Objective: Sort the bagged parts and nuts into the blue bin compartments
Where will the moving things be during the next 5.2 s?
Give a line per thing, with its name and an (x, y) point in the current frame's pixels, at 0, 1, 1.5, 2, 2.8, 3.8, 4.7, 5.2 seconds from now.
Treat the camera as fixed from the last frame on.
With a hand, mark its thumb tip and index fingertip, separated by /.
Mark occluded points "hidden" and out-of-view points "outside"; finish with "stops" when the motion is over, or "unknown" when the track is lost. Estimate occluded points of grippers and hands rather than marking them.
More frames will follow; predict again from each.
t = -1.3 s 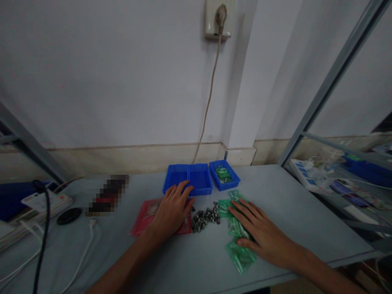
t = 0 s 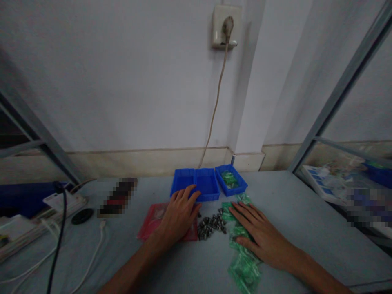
bunch of green parts bags: (243, 243) (244, 232) (244, 232) (244, 232) (246, 236) (245, 226) stops
right hand: (236, 245)/(229, 210) outside unknown

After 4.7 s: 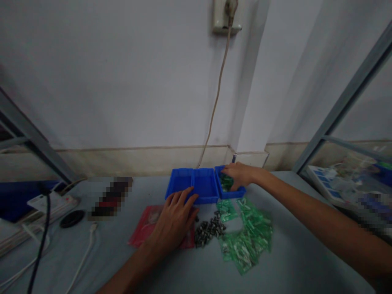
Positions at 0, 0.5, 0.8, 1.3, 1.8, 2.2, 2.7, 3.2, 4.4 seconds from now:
bunch of green parts bags: (246, 234) (246, 234) (246, 234) (246, 234) (246, 234) (246, 234) (246, 234) (241, 238) (241, 246)
small bunch of green bags: (227, 180) (226, 182) (227, 183) (245, 172) (280, 215) (284, 213) (290, 243) (264, 234) (280, 256)

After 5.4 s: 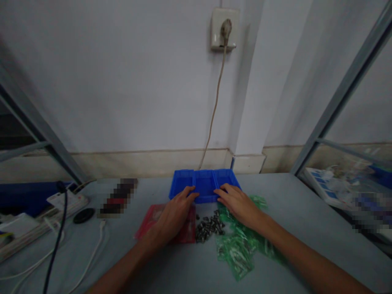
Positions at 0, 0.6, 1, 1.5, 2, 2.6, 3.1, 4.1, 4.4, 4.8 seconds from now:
blue plastic bin: (183, 183) (185, 181) (188, 180) (192, 177) stops
blue plastic bin: (205, 185) (207, 183) (209, 182) (213, 178) stops
blue plastic bin: (227, 182) (228, 180) (230, 179) (233, 177) stops
left hand: (185, 204)/(199, 194) (193, 195)/(201, 191) (192, 197)/(204, 188) (200, 194)/(205, 186) (201, 195)/(206, 186) (202, 196)/(207, 187) (186, 205)/(190, 188) (150, 242)/(154, 221) (147, 240)/(154, 227) (146, 233)/(152, 229)
right hand: (219, 200)/(213, 192) (218, 195)/(215, 191) (221, 193)/(219, 189) (222, 191)/(219, 187) (224, 191)/(219, 188) (224, 191)/(220, 188) (224, 196)/(220, 183) (225, 194)/(222, 177) stops

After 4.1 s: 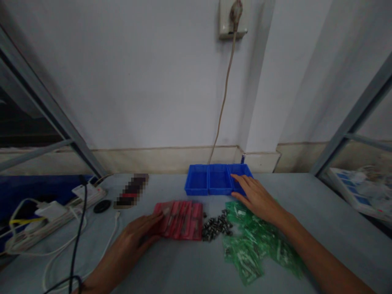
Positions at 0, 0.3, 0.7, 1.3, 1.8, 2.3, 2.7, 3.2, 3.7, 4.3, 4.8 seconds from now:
pink parts bag: (164, 217) (163, 217) (162, 219) (184, 206) (215, 202) (215, 195) (213, 200) (216, 197) (224, 202) (215, 194) (220, 205)
left hand: (158, 235)/(162, 216) (156, 233)/(162, 221) (154, 227)/(160, 223) (176, 193)/(182, 191) (204, 190)/(212, 181) (212, 191)/(216, 197) (206, 187)/(210, 205) (210, 197)/(213, 192) (209, 202)/(217, 207) (207, 191)/(207, 200) (207, 189)/(210, 201)
right hand: (233, 193)/(230, 175) (233, 193)/(230, 175) (233, 194)/(230, 177) (229, 194)/(227, 187) (225, 197)/(223, 199) (226, 194)/(224, 202) (228, 198)/(218, 199) (227, 194)/(223, 193) (229, 189)/(227, 199) (227, 194)/(225, 193) (229, 193)/(225, 193)

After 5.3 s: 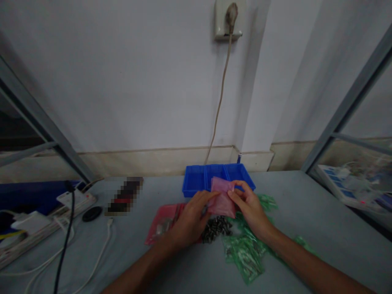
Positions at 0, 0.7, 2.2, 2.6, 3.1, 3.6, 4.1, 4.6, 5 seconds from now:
pink parts bag: (222, 197) (213, 198) (210, 199) (218, 190) (217, 200) (200, 174) (196, 177) (195, 180) (195, 183)
left hand: (207, 211)/(220, 195) (209, 191)/(210, 200) (201, 188)/(209, 198) (206, 202)/(213, 188) (212, 196)/(213, 199) (199, 173)/(196, 164) (197, 175)/(195, 168) (194, 176)/(194, 172) (191, 170)/(194, 164)
right hand: (229, 191)/(231, 188) (225, 199)/(220, 193) (227, 201)/(217, 196) (228, 198)/(223, 190) (227, 194)/(228, 203) (229, 192)/(227, 191) stops

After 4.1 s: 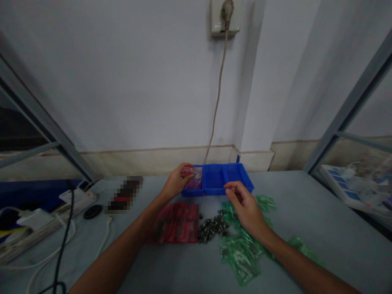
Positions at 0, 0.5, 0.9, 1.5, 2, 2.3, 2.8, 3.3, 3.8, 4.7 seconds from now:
pink parts bag: (157, 227) (157, 227) (157, 227) (157, 227) (158, 226) (161, 224) (213, 212) (211, 202) (210, 205) (204, 203)
left hand: (194, 175)/(193, 168) (192, 176)/(192, 172) (188, 170)/(192, 164) (155, 252)/(160, 226) (152, 246)/(161, 226) (150, 228)/(157, 218) (209, 198)/(211, 191) (207, 203)/(208, 201) (201, 196)/(208, 207) (202, 195)/(202, 202)
right hand: (227, 190)/(224, 189) (225, 192)/(223, 191) (225, 192)/(223, 191) (225, 192)/(223, 190) (225, 193)/(223, 192) (225, 194)/(223, 192) (219, 206)/(214, 202) (225, 194)/(222, 195) (221, 197)/(218, 194) (219, 198)/(220, 195)

